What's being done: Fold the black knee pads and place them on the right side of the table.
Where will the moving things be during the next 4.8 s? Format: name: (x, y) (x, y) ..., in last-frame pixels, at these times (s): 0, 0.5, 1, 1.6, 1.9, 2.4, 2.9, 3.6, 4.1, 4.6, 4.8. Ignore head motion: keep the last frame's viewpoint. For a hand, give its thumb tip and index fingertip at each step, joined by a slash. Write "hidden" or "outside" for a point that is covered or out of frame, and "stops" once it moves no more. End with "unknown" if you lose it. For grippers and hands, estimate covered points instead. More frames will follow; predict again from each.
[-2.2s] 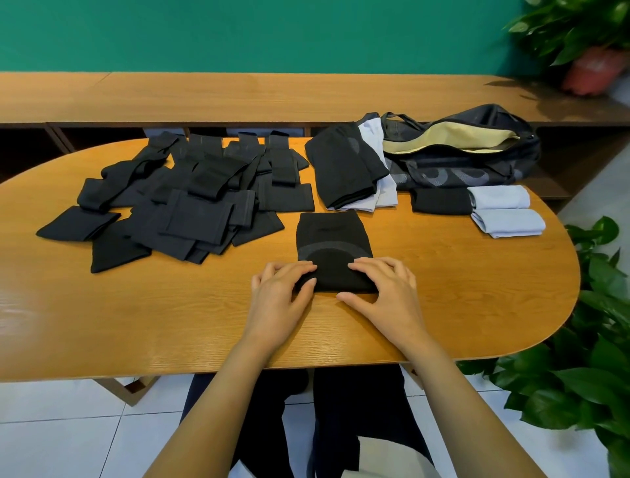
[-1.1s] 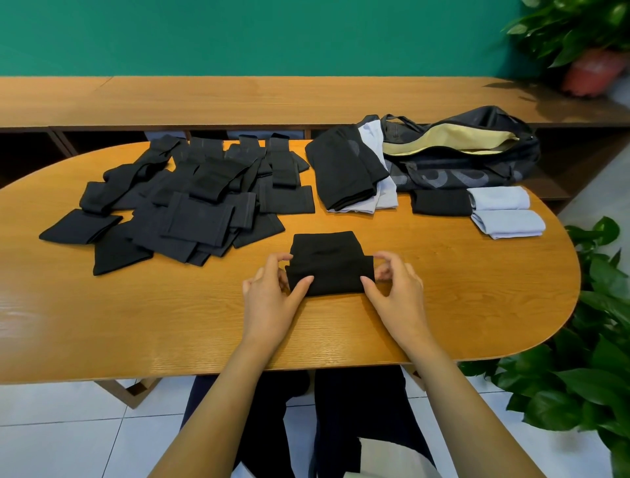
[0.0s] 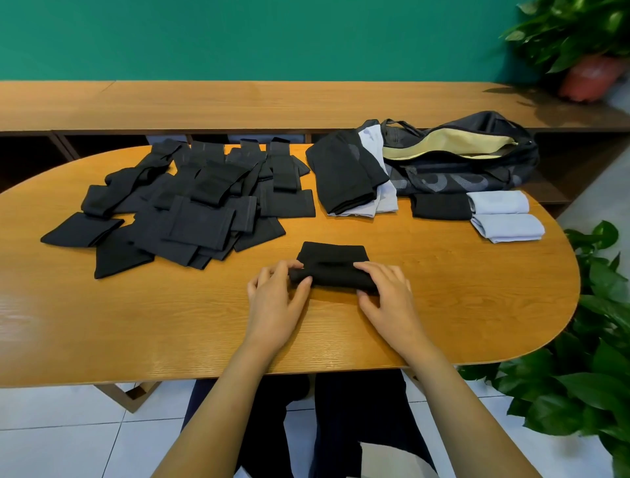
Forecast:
black knee pad with grey ring: (334, 269) (337, 279) (339, 281) (379, 261) (421, 239) (460, 226) (447, 228) stops
black knee pad with grey ring: (342, 172) (342, 172) (342, 172) (342, 172) (342, 172) (342, 172) (339, 168) (322, 239) (324, 251) (325, 264) (324, 264)
left hand: (308, 277)/(302, 263) (308, 276)/(291, 254) (322, 291)/(322, 257) (293, 263)/(283, 237) (291, 251)/(284, 232) (293, 252)/(290, 242) (287, 248)/(290, 244) (302, 278)/(310, 268) (301, 288)/(301, 284) (301, 296)/(306, 291) (299, 294)/(312, 284)
right hand: (357, 290)/(353, 261) (366, 276)/(377, 264) (341, 298)/(340, 262) (370, 279)/(374, 261) (412, 249)/(423, 237) (392, 228)/(399, 207) (338, 211)/(345, 195) (332, 297)/(336, 263) (357, 288)/(352, 280) (355, 289)/(363, 289) (357, 297)/(346, 281)

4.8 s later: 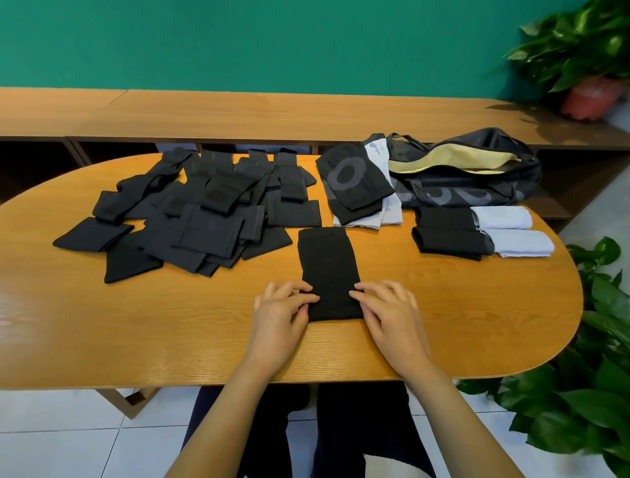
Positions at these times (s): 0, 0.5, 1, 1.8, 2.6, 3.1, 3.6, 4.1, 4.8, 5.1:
black knee pad with grey ring: (330, 275) (331, 271) (337, 273) (335, 288) (336, 282) (337, 285) (340, 301) (338, 302) (342, 287) (338, 268)
left hand: (305, 304)/(318, 294) (310, 305)/(318, 282) (314, 302)/(317, 292) (316, 302)/(312, 278) (315, 303)/(319, 280) (312, 299)/(314, 287) (316, 298)/(308, 276) (324, 317)/(326, 283) (330, 297)/(316, 264) (316, 271)/(299, 252)
right hand: (362, 308)/(351, 292) (347, 306)/(348, 279) (365, 300)/(357, 288) (361, 297)/(370, 282) (343, 306)/(348, 275) (360, 300)/(359, 290) (361, 295)/(373, 282) (345, 320)/(340, 286) (345, 316)/(336, 286) (344, 323)/(342, 312)

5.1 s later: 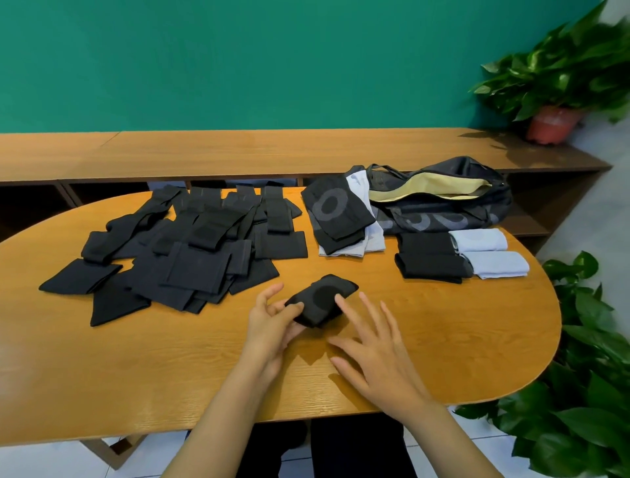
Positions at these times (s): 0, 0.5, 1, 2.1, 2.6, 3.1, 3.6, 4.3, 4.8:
black knee pad with grey ring: (322, 300) (437, 226) (424, 242) stops
black knee pad with grey ring: (337, 206) (337, 206) (337, 206) (330, 216) (322, 275) (320, 287) (322, 300) stops
left hand: (301, 304)/(284, 285) (291, 283)/(279, 259) (281, 288)/(274, 270) (285, 282)/(276, 266) (303, 320)/(312, 309) (294, 331)/(297, 324) (296, 330)/(294, 310) (307, 344)/(310, 316) (299, 327)/(305, 317)
right hand: (330, 355)/(328, 343) (406, 255)/(427, 240) (404, 258)/(419, 239) (344, 251)/(341, 246) (332, 328)/(332, 295) (350, 325)/(343, 314) (349, 322)/(357, 309) (352, 321)/(345, 312) (339, 334)/(339, 312)

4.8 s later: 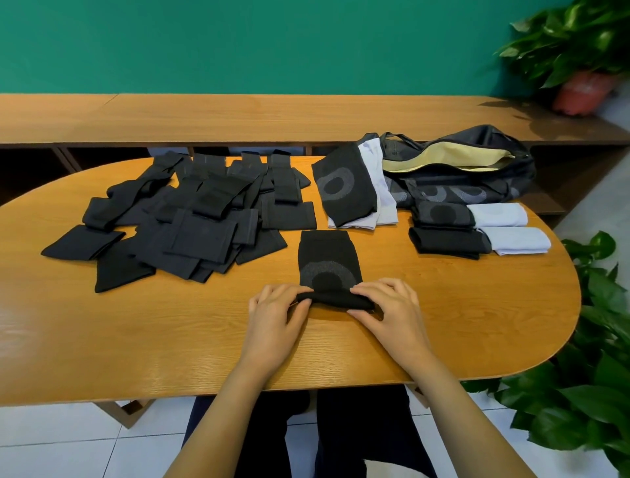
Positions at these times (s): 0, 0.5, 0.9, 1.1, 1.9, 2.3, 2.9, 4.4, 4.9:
black knee pad with grey ring: (330, 271) (331, 277) (334, 284) (335, 284) (334, 280) (335, 286) (340, 301) (444, 189) (439, 198)
left hand: (308, 298)/(315, 289) (307, 298)/(304, 275) (311, 305)/(311, 286) (309, 306)/(313, 290) (313, 300)/(315, 283) (305, 295)/(306, 289) (312, 298)/(319, 282) (312, 253)/(307, 237) (304, 246)/(302, 234)
right hand: (349, 306)/(350, 284) (357, 295)/(361, 268) (357, 295)/(369, 265) (358, 294)/(362, 272) (358, 304)/(354, 275) (362, 292)/(361, 280) (358, 292)/(359, 272) (431, 219)/(438, 209) (425, 219)/(433, 208)

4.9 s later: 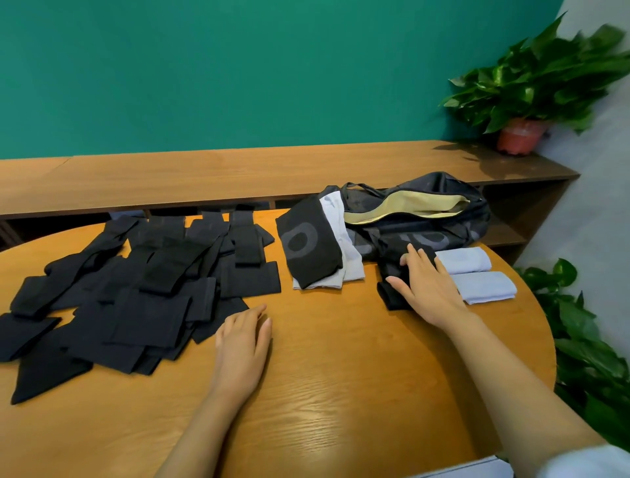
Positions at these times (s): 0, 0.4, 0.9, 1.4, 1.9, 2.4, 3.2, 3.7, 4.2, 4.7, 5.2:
black knee pad with grey ring: (308, 241) (308, 241) (305, 240) (297, 258) (293, 300) (294, 318) (293, 335) (292, 333) (292, 336) (290, 348) (293, 342)
left hand: (265, 318)/(263, 303) (263, 317)/(263, 304) (255, 314)/(261, 305) (274, 326)/(261, 298) (286, 346)/(292, 339) (271, 369)/(275, 365) (272, 375)/(278, 352) (272, 377)/(278, 344) (271, 366)/(269, 341) (271, 370)/(264, 342) (289, 379)/(274, 340)
right hand: (390, 275)/(398, 261) (382, 282)/(388, 255) (311, 281)/(315, 277) (304, 294)/(301, 292) (321, 347)/(314, 323) (320, 357)/(322, 351) (319, 362)/(312, 348) (307, 369)/(312, 341) (320, 359)/(316, 336) (316, 357)/(325, 325) (312, 362)/(306, 339)

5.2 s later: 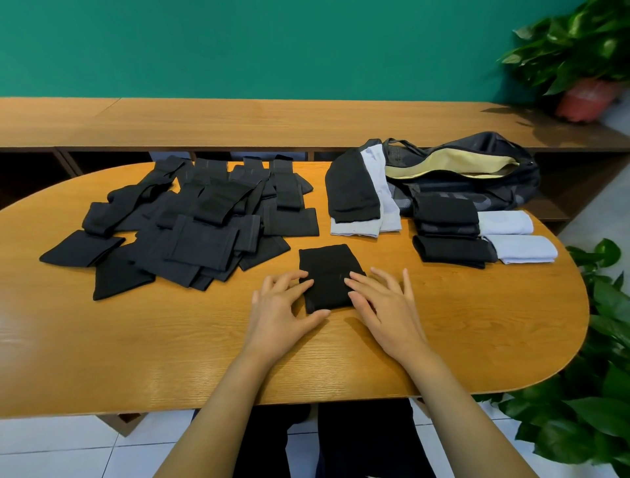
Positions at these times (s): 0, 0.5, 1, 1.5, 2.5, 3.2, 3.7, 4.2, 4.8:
black knee pad with grey ring: (331, 278) (332, 278) (334, 294) (333, 299) (319, 286) (426, 240) (456, 239) (452, 237) (450, 237)
left hand: (328, 306)/(315, 273) (314, 290)/(313, 272) (310, 290)/(301, 265) (327, 303)/(324, 279) (320, 300)/(309, 254) (317, 275)/(306, 253) (313, 279)/(312, 259) (313, 280)/(314, 261) (290, 269)/(293, 258)
right hand: (353, 290)/(343, 275) (349, 299)/(350, 273) (354, 290)/(366, 262) (351, 296)/(341, 283) (343, 310)/(329, 305) (420, 280)/(421, 268) (442, 270)/(446, 263) (429, 258)/(433, 230) (359, 233)/(361, 223)

